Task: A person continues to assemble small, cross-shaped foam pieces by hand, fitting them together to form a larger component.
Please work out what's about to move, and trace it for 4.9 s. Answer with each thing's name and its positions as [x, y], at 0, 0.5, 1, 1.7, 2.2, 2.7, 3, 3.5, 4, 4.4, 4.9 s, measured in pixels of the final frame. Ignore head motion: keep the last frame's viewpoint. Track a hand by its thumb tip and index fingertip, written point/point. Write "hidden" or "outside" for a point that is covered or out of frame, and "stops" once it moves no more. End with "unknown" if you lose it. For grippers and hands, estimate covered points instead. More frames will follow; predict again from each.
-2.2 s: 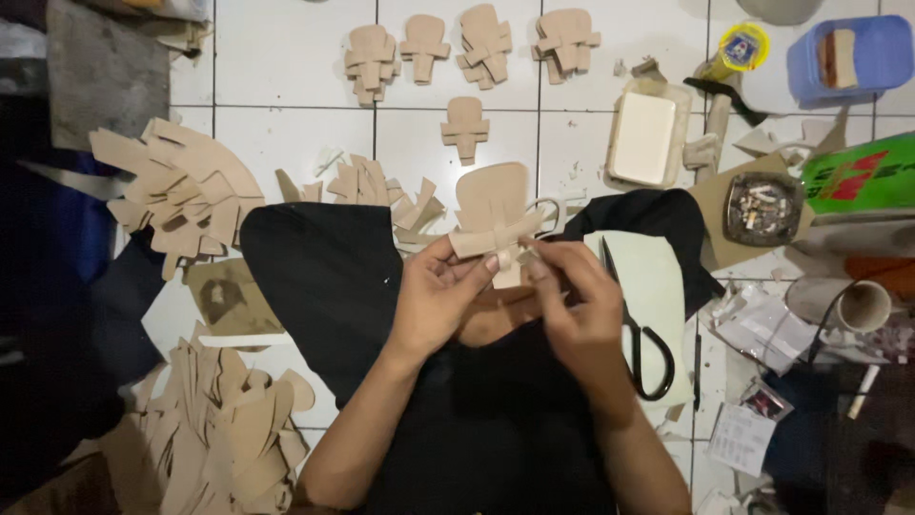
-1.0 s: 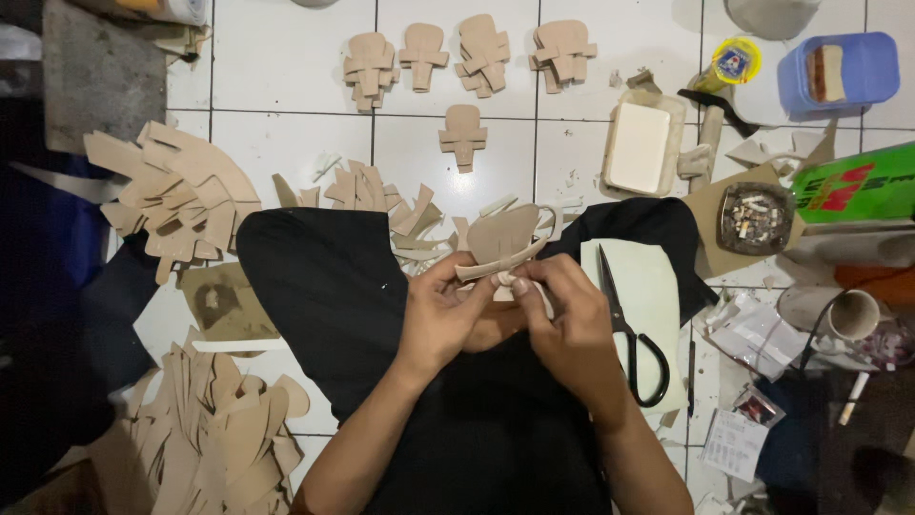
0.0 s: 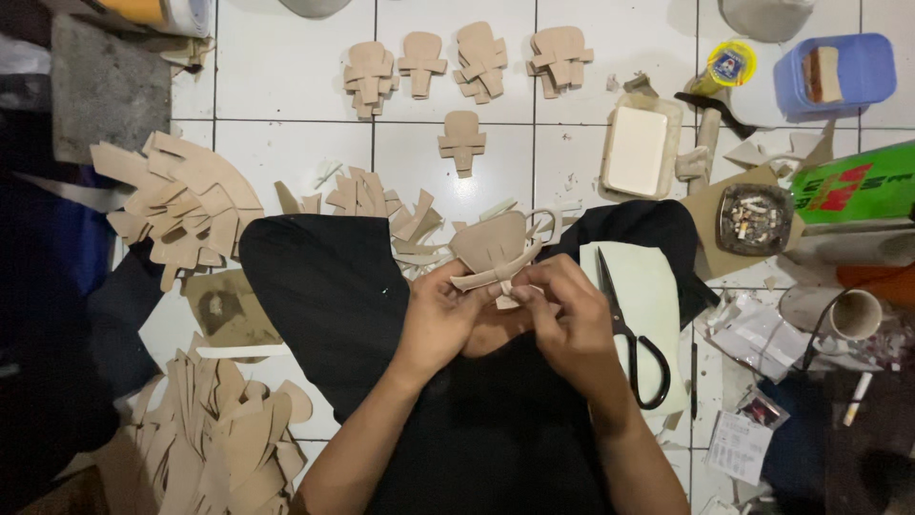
beige cross-shaped foam piece: [493, 253] [499, 237] [508, 237] [518, 241] [514, 253] [516, 238] [505, 247] [522, 250] [516, 252] stops
left hand: [511, 282]/[497, 276] [506, 275]/[492, 273] [490, 279]/[492, 263] [506, 279]/[503, 273] [497, 292]/[502, 280] [504, 282]/[502, 273] [497, 293]/[494, 279] [463, 280]/[465, 257] [504, 280]/[506, 292] [493, 300]/[498, 294] [506, 293]/[501, 293]

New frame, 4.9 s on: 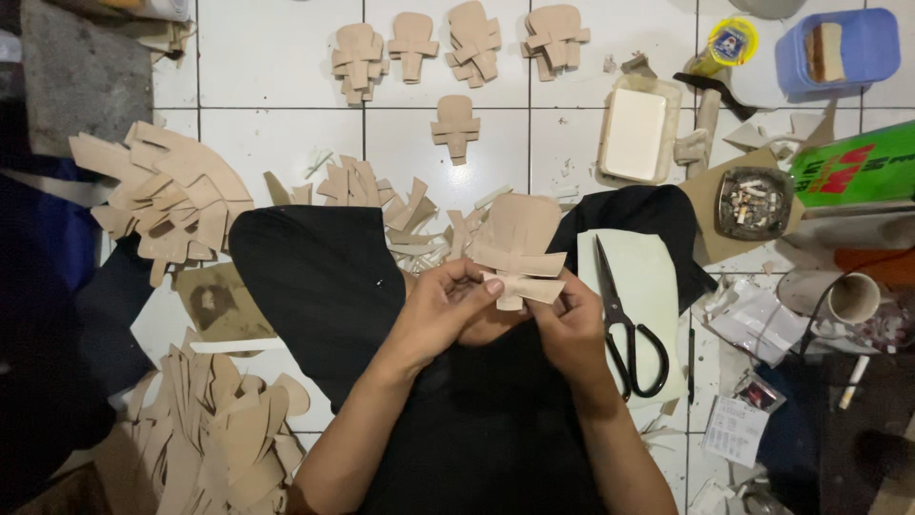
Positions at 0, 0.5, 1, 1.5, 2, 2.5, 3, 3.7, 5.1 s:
beige cross-shaped foam piece: [520, 246] [533, 252] [518, 243] [513, 233] [508, 237] [520, 238] [520, 254] [499, 242] [506, 251]
small beige foam strip: [528, 289] [528, 295] [522, 283] [514, 274] [518, 276] [518, 280] [517, 297] [518, 280] [527, 283]
left hand: [505, 284]/[500, 283] [503, 297]/[495, 291] [522, 286]/[506, 278] [508, 275]/[485, 280] [509, 282]/[486, 246] [507, 285]/[484, 267] [495, 300]/[484, 254] [520, 281]/[500, 260] [536, 282]/[509, 279]
right hand: [520, 285]/[522, 277] [526, 290]/[531, 274] [532, 276]/[528, 264] [528, 276]/[534, 278] [535, 272]/[548, 269] [521, 281]/[529, 262] [521, 296]/[520, 271] [518, 284]/[530, 271] [517, 294]/[526, 280]

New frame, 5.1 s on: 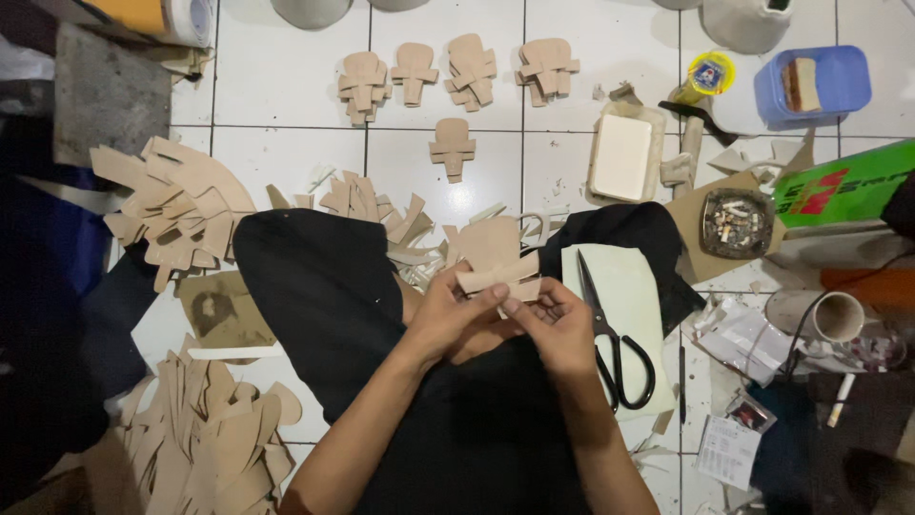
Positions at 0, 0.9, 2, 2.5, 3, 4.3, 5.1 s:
beige cross-shaped foam piece: [495, 260] [420, 220] [485, 232] [475, 245] [496, 249] [483, 250] [482, 249]
small beige foam strip: [515, 292] [435, 249] [492, 268] [486, 279] [499, 279] [479, 282] [483, 280]
left hand: [520, 288]/[496, 285] [439, 238]/[435, 245] [491, 271]/[473, 241] [484, 249]/[476, 254] [491, 258]/[477, 253] [474, 251]/[465, 259] [469, 263]/[461, 249]
right hand: [506, 303]/[515, 290] [514, 367]/[603, 267] [505, 266]/[531, 243] [496, 276]/[520, 242] [511, 253]/[528, 235] [486, 258]/[506, 243] [500, 248]/[507, 242]

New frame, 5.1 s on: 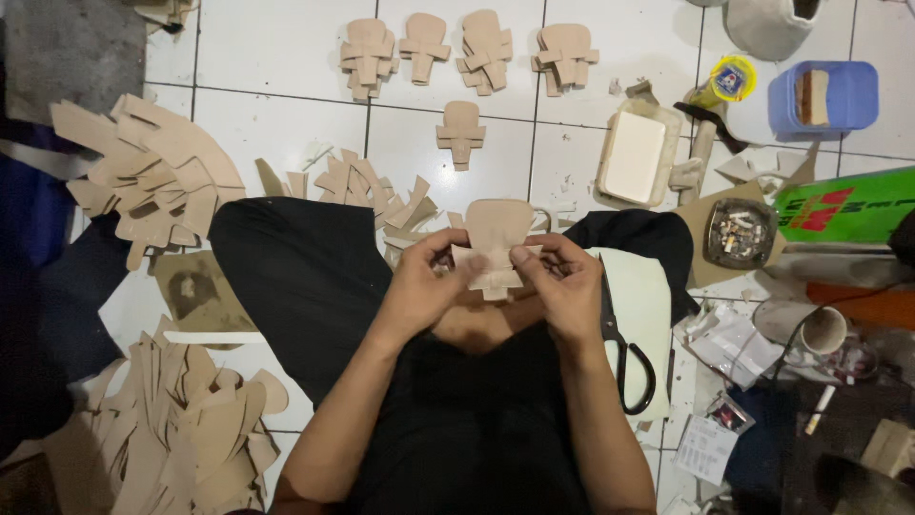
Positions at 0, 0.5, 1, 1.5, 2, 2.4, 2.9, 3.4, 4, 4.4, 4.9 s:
beige cross-shaped foam piece: [497, 248] [494, 228] [489, 195] [498, 186] [530, 119] [504, 113] stops
small beige foam strip: [496, 280] [503, 259] [498, 229] [504, 217] [536, 136] [506, 132] stops
beige cross-shaped foam piece: [486, 44] [486, 44] [486, 44] [486, 44] [486, 44] [486, 44] [486, 44] [498, 49] [410, 185] [425, 194] [428, 192]
left hand: [487, 264]/[477, 248] [518, 254]/[489, 254] [475, 199]/[485, 217] [464, 198]/[471, 180] [419, 210]/[423, 202] [423, 214]/[425, 208] [399, 202]/[403, 194] [383, 202]/[382, 194] [420, 213]/[416, 207] [436, 224]/[431, 203] [431, 223]/[424, 204]
right hand: [518, 250]/[525, 242] [505, 255]/[517, 232] [504, 239]/[516, 217] [498, 235]/[508, 212] [534, 142]/[536, 139] [503, 160]/[523, 162] [509, 86]/[518, 77] [504, 74]/[512, 70] [464, 247]/[459, 229] [458, 236]/[468, 217] [471, 227]/[473, 216]

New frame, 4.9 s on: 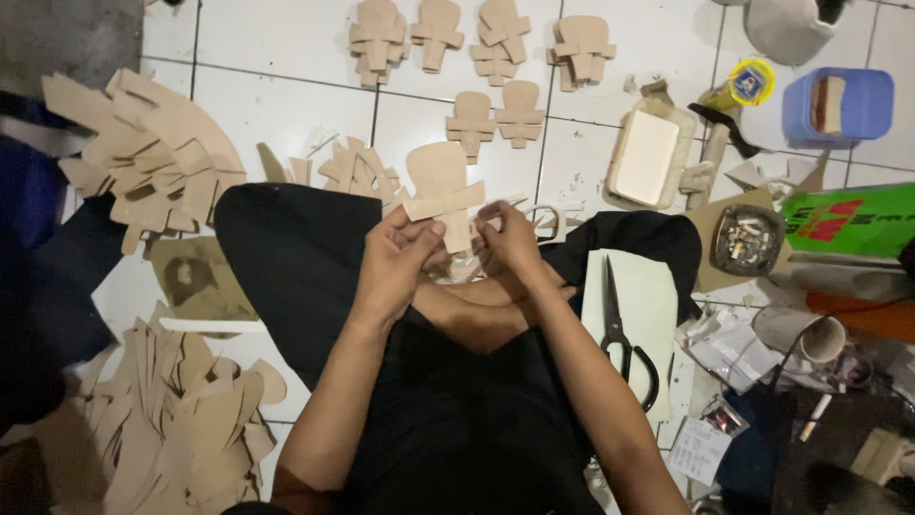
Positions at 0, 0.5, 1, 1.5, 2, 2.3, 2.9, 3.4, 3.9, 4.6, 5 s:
beige cross-shaped foam piece: [519, 112] [519, 112] [522, 109] [548, 98] [556, 126] [554, 131] [562, 141] [566, 146] [505, 191] [501, 204] [499, 215]
small beige foam strip: [519, 132] [519, 132] [520, 131] [544, 128] [550, 169] [550, 174] [557, 184] [561, 185] [517, 223] [526, 233] [528, 244]
beige cross-shaped foam piece: [442, 193] [423, 182] [412, 182] [423, 180] [420, 181] [421, 182] [440, 169] [437, 164] [430, 165] stops
left hand: [443, 224]/[436, 204] [426, 208]/[419, 193] [418, 205]/[411, 191] [425, 203]/[422, 190] [424, 202]/[419, 191] [423, 205]/[418, 195] [443, 190]/[433, 180] [445, 184]/[419, 178] [506, 208]/[495, 219] [514, 246]/[507, 235] [499, 257]/[506, 249]
right hand: [478, 225]/[480, 213] [491, 214]/[489, 211] [522, 145]/[541, 134] [532, 143]/[549, 128] [532, 187]/[545, 167] [532, 194]/[545, 173] [544, 199]/[550, 184] [550, 201]/[555, 191] [517, 233]/[537, 227] [525, 231]/[534, 233] [534, 245]/[543, 242]

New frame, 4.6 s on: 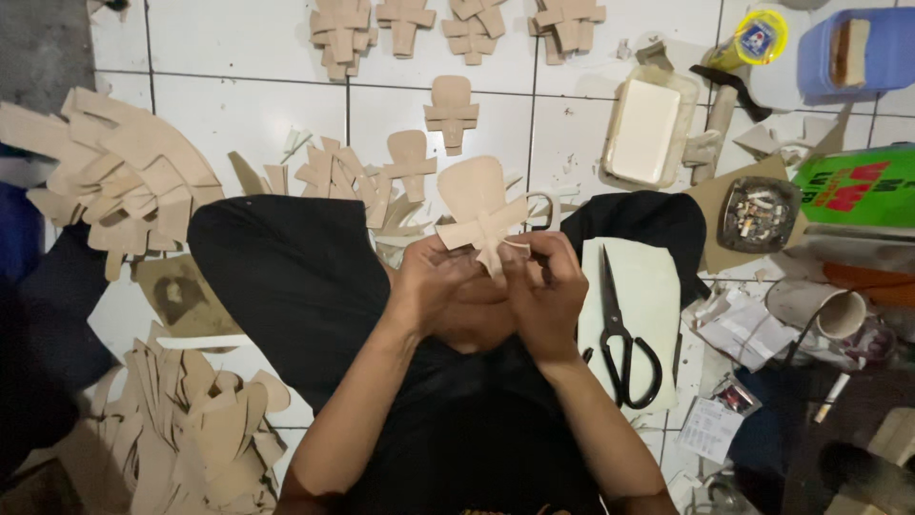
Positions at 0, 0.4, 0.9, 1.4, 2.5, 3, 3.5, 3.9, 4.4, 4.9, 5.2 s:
beige cross-shaped foam piece: [479, 215] [478, 225] [498, 222] [507, 219] [457, 152] [477, 10] outside stops
small beige foam strip: [505, 248] [510, 258] [536, 258] [555, 259] [561, 227] [587, 220] [589, 200] [584, 223] [576, 261] [564, 313] [551, 335]
beige cross-shaped foam piece: [569, 14] [569, 14] [569, 14] [569, 14] [569, 14] [569, 14] [569, 14] [570, 15] [514, 100] [494, 226] [493, 235]
left hand: [497, 257]/[490, 244] [482, 270]/[489, 260] [500, 260]/[503, 248] [507, 255]/[507, 251] [461, 175]/[458, 177] [468, 51]/[463, 50] [472, 41]/[475, 44] [446, 182]/[449, 179] [504, 197]/[490, 157] [505, 268]/[497, 250] [504, 282]/[492, 253]
right hand: [506, 241]/[516, 243] [518, 255]/[528, 250] [552, 252]/[552, 249] [575, 256]/[572, 254] [551, 211]/[563, 180] [579, 205]/[572, 205] [581, 187]/[584, 177] [572, 34]/[593, 36] [524, 151]/[536, 159] [613, 292]/[590, 277] [582, 287]/[563, 279]

